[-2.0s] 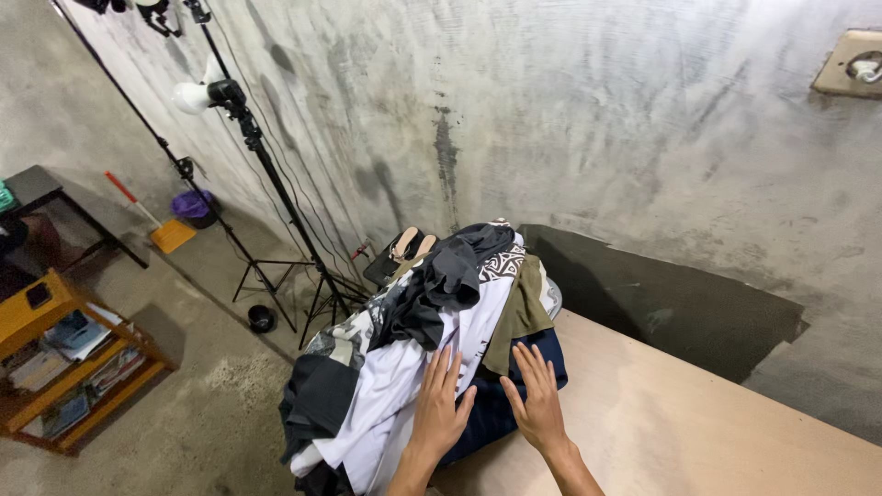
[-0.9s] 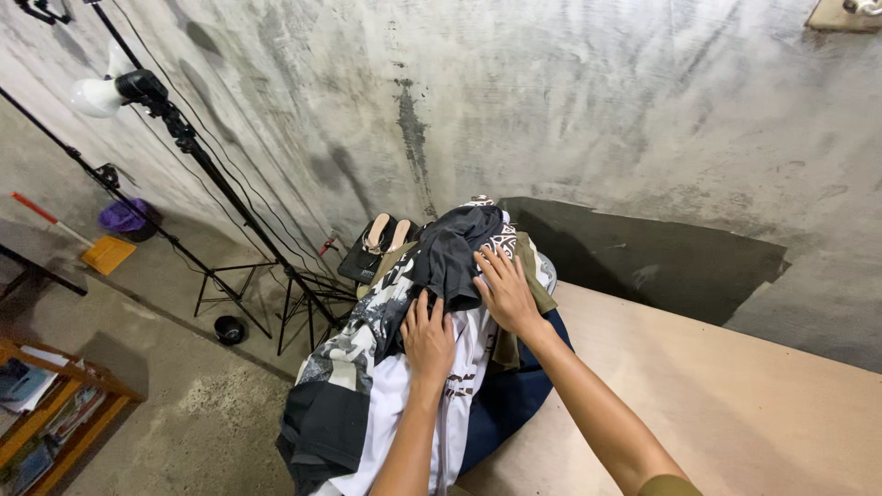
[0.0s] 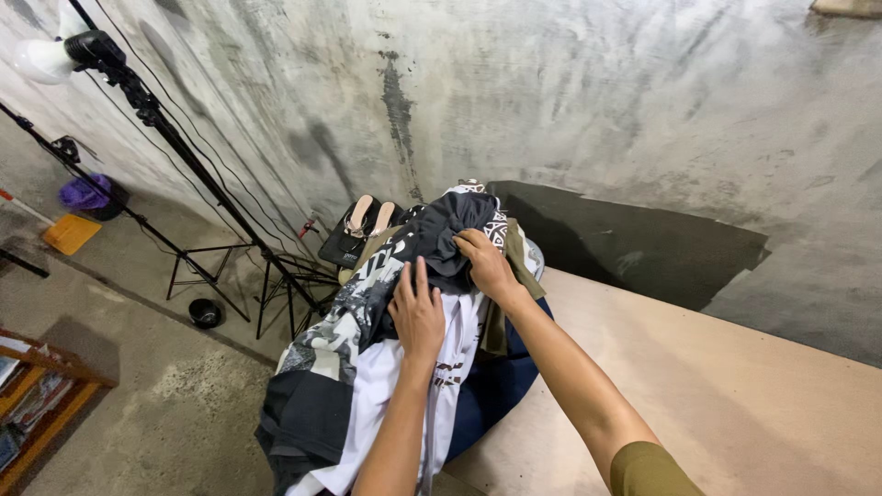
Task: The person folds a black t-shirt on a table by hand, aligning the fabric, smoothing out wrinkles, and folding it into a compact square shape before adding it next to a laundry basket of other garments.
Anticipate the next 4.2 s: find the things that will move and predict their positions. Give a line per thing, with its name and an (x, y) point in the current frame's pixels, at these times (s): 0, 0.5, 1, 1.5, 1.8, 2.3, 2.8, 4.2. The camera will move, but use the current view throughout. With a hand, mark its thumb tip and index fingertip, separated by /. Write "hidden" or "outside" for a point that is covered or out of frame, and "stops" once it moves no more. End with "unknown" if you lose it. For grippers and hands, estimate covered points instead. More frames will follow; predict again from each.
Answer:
black t-shirt with white print: (393, 276) (411, 275) (505, 292) (694, 393) (721, 419) (714, 453) (703, 439) (717, 432)
white shirt with brown geometric pattern: (444, 369) (444, 369) (462, 403) (556, 396) stops
left hand: (437, 290)/(419, 260) (474, 293)/(470, 272) (592, 324)/(597, 300) (709, 384)/(720, 363) (729, 406)/(741, 389) (724, 408)/(734, 388) (675, 430)/(677, 398) (580, 426)/(568, 392)
right hand: (470, 254)/(456, 237) (530, 272)/(522, 256) (663, 315)/(664, 299) (813, 407)/(823, 393) (838, 442)/(847, 429) (825, 451)/(837, 443) (741, 458)/(770, 443) (601, 418)/(618, 385)

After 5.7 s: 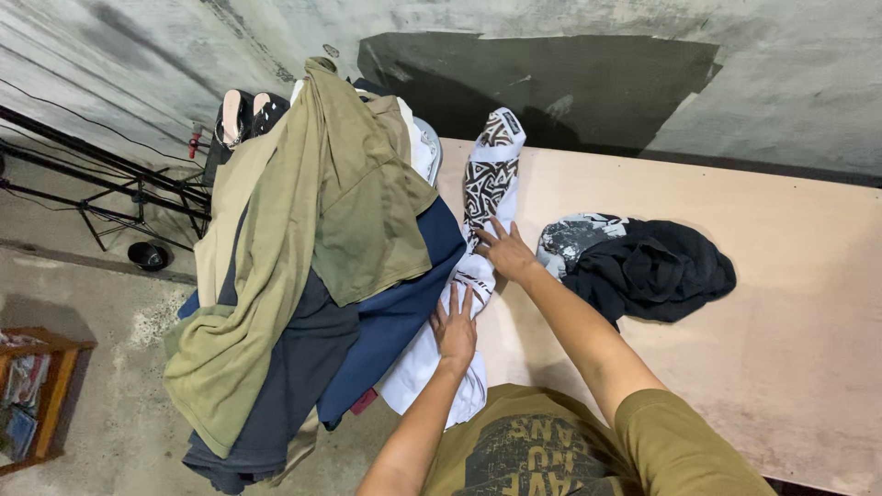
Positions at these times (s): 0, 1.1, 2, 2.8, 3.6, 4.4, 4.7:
white shirt with brown geometric pattern: (469, 273) (487, 252) (339, 236) (306, 237) (298, 230) (287, 235) (287, 235)
left hand: (474, 322)/(470, 287) (466, 310)/(472, 266) (320, 296)/(313, 251) (295, 287)/(273, 246) (305, 244)/(269, 217) (421, 224)/(395, 188) (492, 229)/(474, 192)
right hand: (492, 257)/(476, 251) (535, 230)/(512, 210) (385, 195)/(362, 172) (354, 213)/(306, 185) (384, 202)/(330, 172) (482, 214)/(485, 169) (565, 236)/(585, 195)

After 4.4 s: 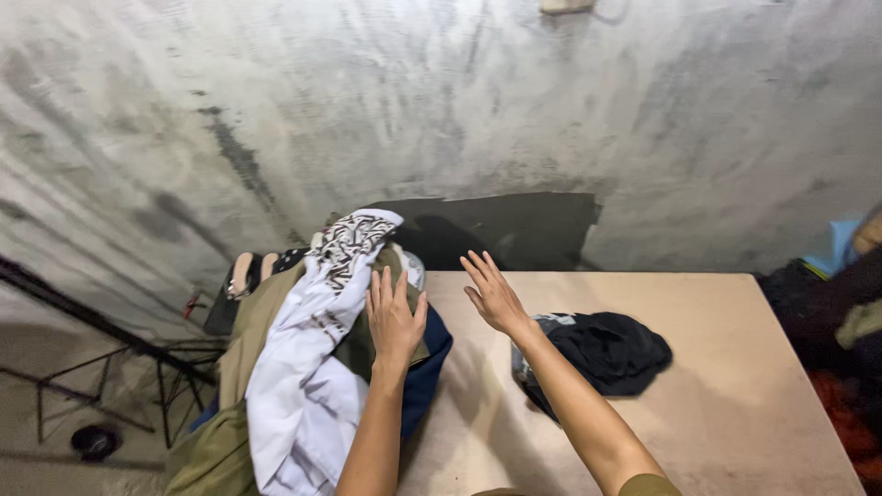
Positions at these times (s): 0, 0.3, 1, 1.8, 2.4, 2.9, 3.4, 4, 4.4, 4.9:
black t-shirt with white print: (599, 353) (599, 353) (599, 353) (593, 386) (584, 387) (588, 399) (590, 373) (601, 317) (591, 343) (583, 348)
left hand: (424, 296)/(403, 273) (474, 297)/(458, 273) (547, 336)/(537, 309) (533, 408)/(546, 389) (524, 373)/(500, 344) (536, 394)/(533, 379) (534, 352)/(535, 334) (547, 328)/(551, 315) (539, 379)/(540, 365) (533, 371)/(529, 351)
right hand: (465, 291)/(463, 258) (527, 299)/(534, 267) (609, 350)/(619, 323) (617, 444)/(610, 425) (604, 366)/(603, 347) (593, 382)/(588, 343) (614, 364)/(613, 353) (647, 345)/(639, 333) (627, 383)/(616, 370) (591, 365)/(587, 348)

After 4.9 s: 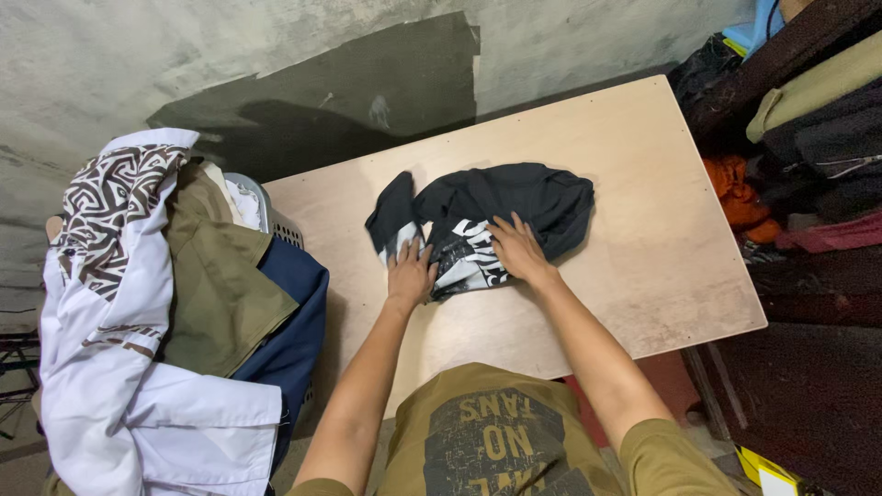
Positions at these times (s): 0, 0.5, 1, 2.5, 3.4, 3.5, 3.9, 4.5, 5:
black t-shirt with white print: (482, 227) (482, 254) (477, 262) (497, 189) (476, 255) (476, 255) (474, 253) (470, 259) (470, 262)
left hand: (437, 265)/(429, 244) (433, 295)/(420, 272) (450, 280)/(437, 284) (389, 194)/(388, 168) (441, 296)/(444, 278) (442, 297)/(444, 281) (446, 251)/(464, 228) (432, 264)/(431, 242) (423, 259)/(420, 237)
right hand: (494, 243)/(488, 224) (501, 293)/(500, 267) (475, 233)/(475, 211) (583, 136)/(602, 108) (504, 297)/(500, 285) (509, 287)/(507, 274) (488, 293)/(501, 266) (566, 243)/(551, 223) (533, 228)/(535, 194)

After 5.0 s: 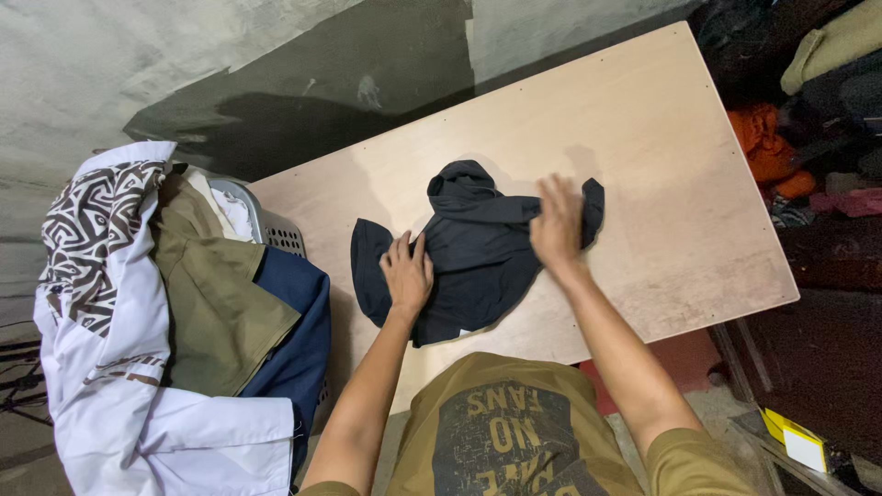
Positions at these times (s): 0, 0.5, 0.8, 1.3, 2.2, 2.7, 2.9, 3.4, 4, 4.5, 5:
black t-shirt with white print: (475, 259) (475, 261) (481, 266) (490, 253) (476, 228) (475, 262) (471, 262) (477, 248) (481, 211) (481, 202) (462, 205)
left hand: (427, 258)/(422, 235) (450, 246)/(435, 227) (449, 255)/(434, 233) (445, 253)/(430, 249) (437, 261)/(431, 237) (434, 287)/(429, 282) (420, 269)/(416, 251) (443, 254)/(439, 228) (435, 218)/(422, 195) (445, 185)/(445, 161) (418, 218)/(404, 194)
right hand: (540, 218)/(541, 181) (504, 250)/(506, 239) (549, 219)/(549, 210) (581, 169)/(586, 159) (482, 262)/(494, 230) (494, 293)/(499, 263) (496, 289)/(507, 261) (487, 252)/(504, 220) (491, 191)/(490, 157) (494, 205)/(508, 178) (481, 225)/(484, 192)

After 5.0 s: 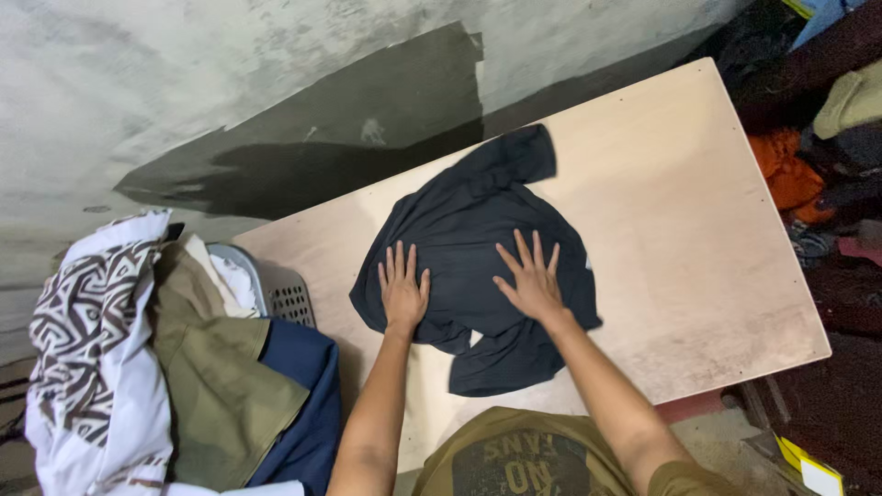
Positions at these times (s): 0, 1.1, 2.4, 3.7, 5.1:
black t-shirt with white print: (475, 259) (467, 332) (503, 331) (498, 306) (498, 298)
left hand: (428, 272)/(413, 246) (426, 363)/(410, 344) (464, 297)/(465, 276) (439, 277)/(431, 252) (450, 261)/(426, 231)
right hand: (496, 281)/(499, 245) (506, 347)/(496, 318) (594, 296)/(595, 272) (549, 246)/(563, 220) (544, 226)/(568, 188)

